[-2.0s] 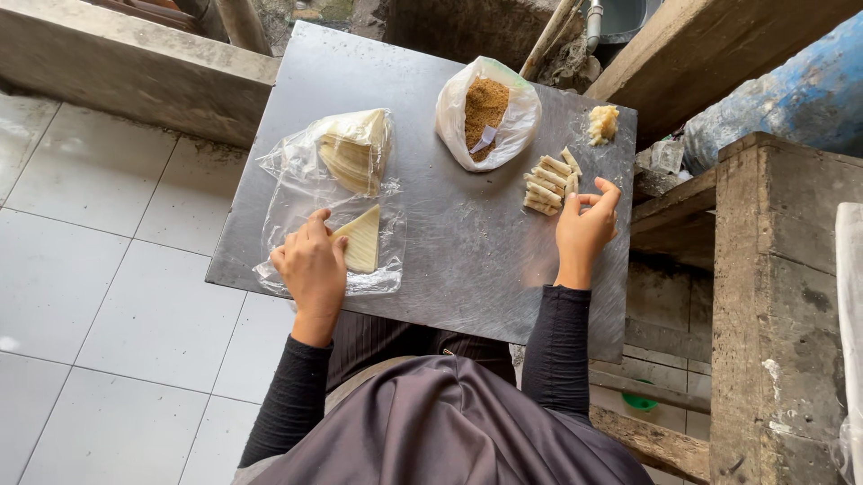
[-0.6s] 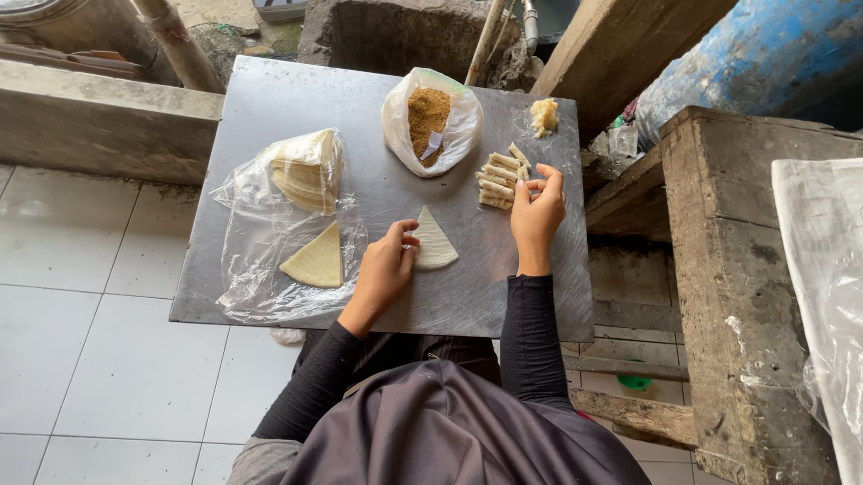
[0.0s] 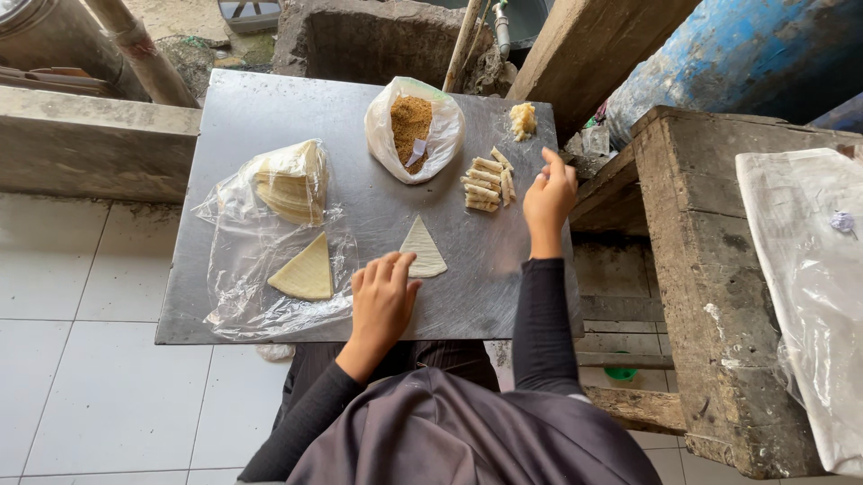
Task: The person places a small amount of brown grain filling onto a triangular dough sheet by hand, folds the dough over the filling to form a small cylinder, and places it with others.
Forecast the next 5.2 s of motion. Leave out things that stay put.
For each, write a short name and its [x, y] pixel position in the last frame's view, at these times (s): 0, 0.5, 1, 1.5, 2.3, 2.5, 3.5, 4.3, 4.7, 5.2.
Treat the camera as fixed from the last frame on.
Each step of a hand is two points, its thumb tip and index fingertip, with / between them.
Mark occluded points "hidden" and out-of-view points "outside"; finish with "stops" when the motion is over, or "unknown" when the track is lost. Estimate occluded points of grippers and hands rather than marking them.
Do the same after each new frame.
right hand: [540, 177]/[543, 152] [542, 151]/[528, 130] [536, 164]/[520, 143] [448, 230]/[418, 219] [441, 234]/[417, 218] [435, 226]/[420, 209] [435, 235]/[413, 220] [443, 229]/[422, 223] [434, 141]/[426, 110] [426, 146]/[409, 120]

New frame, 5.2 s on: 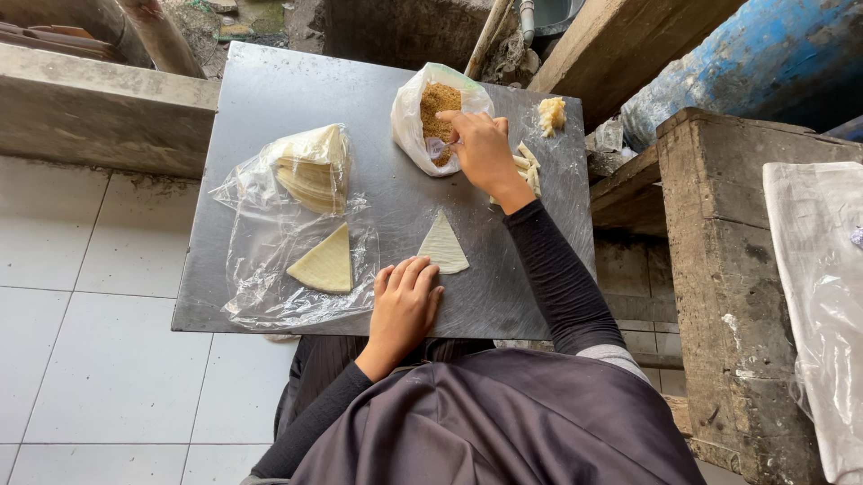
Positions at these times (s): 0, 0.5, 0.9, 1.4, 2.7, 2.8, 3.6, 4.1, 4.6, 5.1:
small white plastic spoon: [437, 147] [446, 141] [441, 142] [450, 140] [447, 253] [446, 253] [456, 252] [465, 258] [476, 186] [440, 145]
left hand: [440, 289]/[432, 266] [440, 289]/[432, 266] [440, 289]/[433, 267] [440, 289]/[433, 267] [433, 284]/[418, 251] [432, 284]/[418, 251] [433, 283]/[419, 252] [433, 283]/[419, 252] [429, 272]/[412, 239] [428, 269]/[413, 234]
right hand: [455, 145]/[441, 116] [461, 120]/[443, 100] [453, 137]/[448, 108] [460, 137]/[463, 114] [463, 247]/[458, 225] [461, 248]/[453, 228] [465, 247]/[451, 230] [474, 251]/[459, 233] [495, 175]/[493, 154] [465, 179]/[473, 157]

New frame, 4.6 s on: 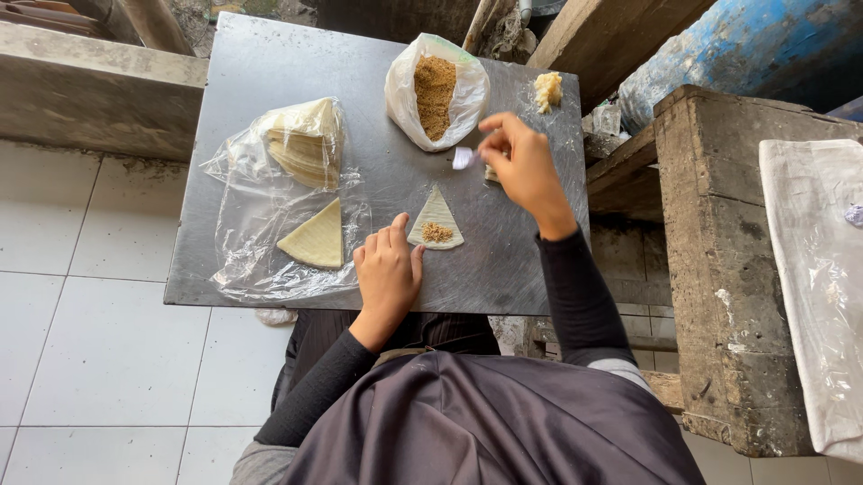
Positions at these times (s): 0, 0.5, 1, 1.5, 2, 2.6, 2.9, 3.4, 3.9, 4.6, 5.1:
small white plastic spoon: [465, 158] [429, 117] stops
left hand: [421, 248]/[402, 214] [420, 244]/[404, 208] [425, 232]/[427, 207] [429, 231]/[429, 208] [431, 232]/[430, 208] [427, 241]/[436, 217] [426, 228]/[429, 207] [427, 232]/[437, 211] [429, 215]/[431, 192] [429, 225]/[432, 205] [436, 219]/[416, 186]
right hand: [485, 148]/[483, 126] [456, 153]/[463, 130] [460, 245]/[464, 220] [448, 236]/[454, 212] [441, 232]/[449, 207] [445, 249]/[448, 207] [434, 252]/[447, 202] [438, 238]/[444, 198] [440, 219]/[439, 182] [440, 229]/[443, 188] [440, 220]/[447, 181]

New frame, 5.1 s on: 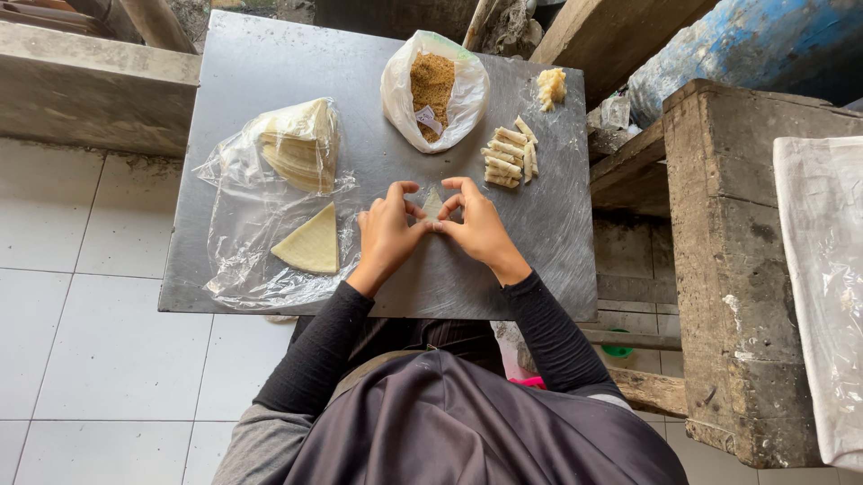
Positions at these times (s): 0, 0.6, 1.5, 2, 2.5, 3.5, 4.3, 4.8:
thin triangular dough sheet: [433, 212] [430, 209] [429, 202] [430, 200] [432, 199] [428, 205] [435, 178] [510, 159]
left hand: [434, 222]/[414, 189] [426, 215]/[423, 198] [426, 206]/[412, 191] [423, 204]/[418, 187] [422, 198]/[424, 180] [427, 208]/[410, 181] [314, 213]/[284, 186] [292, 256]/[261, 226]
right hand: [438, 223]/[445, 183] [438, 219]/[443, 191] [437, 208]/[445, 180] [439, 204]/[444, 180] [438, 202]/[440, 177] [435, 203]/[450, 167] [443, 178]/[445, 164] [521, 157]/[543, 136]

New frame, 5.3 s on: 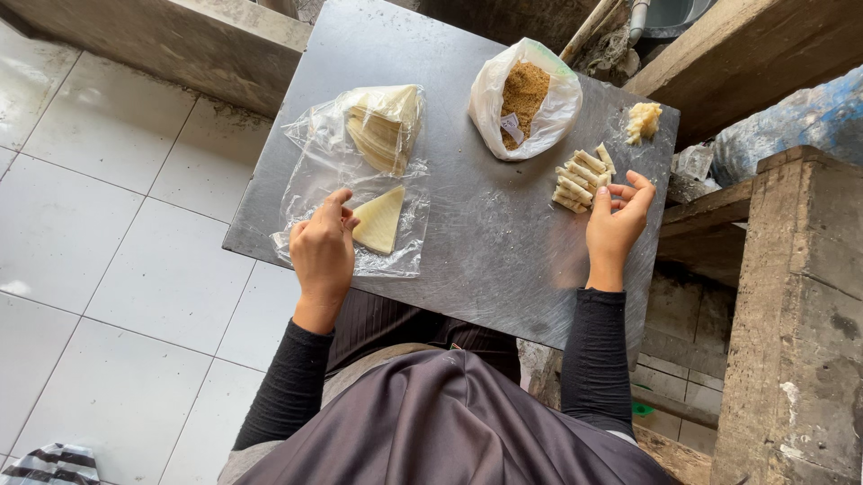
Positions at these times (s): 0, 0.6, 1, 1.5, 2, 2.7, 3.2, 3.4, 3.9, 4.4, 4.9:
thin triangular dough sheet: [379, 221] [379, 221] [383, 220] [387, 207] [403, 211] [510, 175] [497, 212] [500, 215] [499, 224] stops
left hand: [355, 216]/[347, 193] [353, 223]/[342, 188] [352, 222]/[343, 190] [397, 231]/[373, 195] [415, 243]/[384, 192] [354, 231]/[324, 189] [382, 230]/[359, 189] [397, 234]/[376, 192] [476, 275]/[476, 237] [489, 275]/[486, 236] [487, 273]/[484, 235]
right hand: [603, 189]/[629, 174] [606, 189]/[631, 175] [607, 186]/[630, 171] [399, 243]/[420, 202] [416, 231]/[424, 203] [522, 185]/[533, 168] [487, 235]/[483, 213] [484, 238]/[482, 215] [654, 191]/[653, 161] [667, 165]/[651, 140] [666, 158]/[648, 148]

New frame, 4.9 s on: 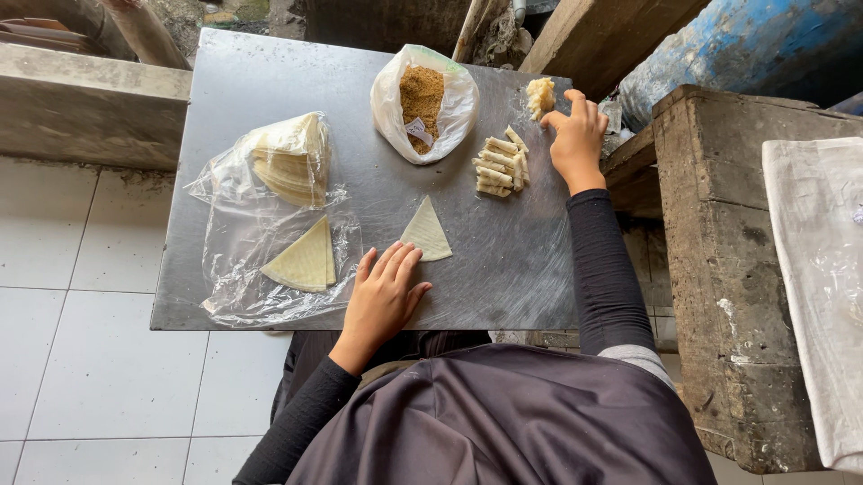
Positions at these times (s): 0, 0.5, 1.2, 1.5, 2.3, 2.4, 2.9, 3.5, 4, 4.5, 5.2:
small white plastic spoon: [418, 131] [418, 131] [418, 131] [418, 131] [418, 131] [418, 131] [419, 125] [420, 120] [451, 129] [441, 236] hidden
left hand: [428, 285]/[415, 249] [429, 285]/[418, 252] [427, 285]/[417, 254] [428, 285]/[417, 254] [426, 285]/[417, 255] [427, 285]/[417, 254] [427, 284]/[416, 254] [425, 283]/[416, 255] [421, 281]/[411, 250] [412, 258]/[386, 221] [407, 254]/[396, 221]
right hand: [564, 131]/[546, 126] [472, 213]/[439, 200] [458, 206]/[432, 196] [457, 211]/[425, 205] [464, 219]/[438, 217] [469, 202]/[446, 193] [435, 129]/[435, 96] [433, 115]/[429, 87] [459, 132]/[469, 105] [460, 235]/[457, 206] [438, 240]/[425, 211]

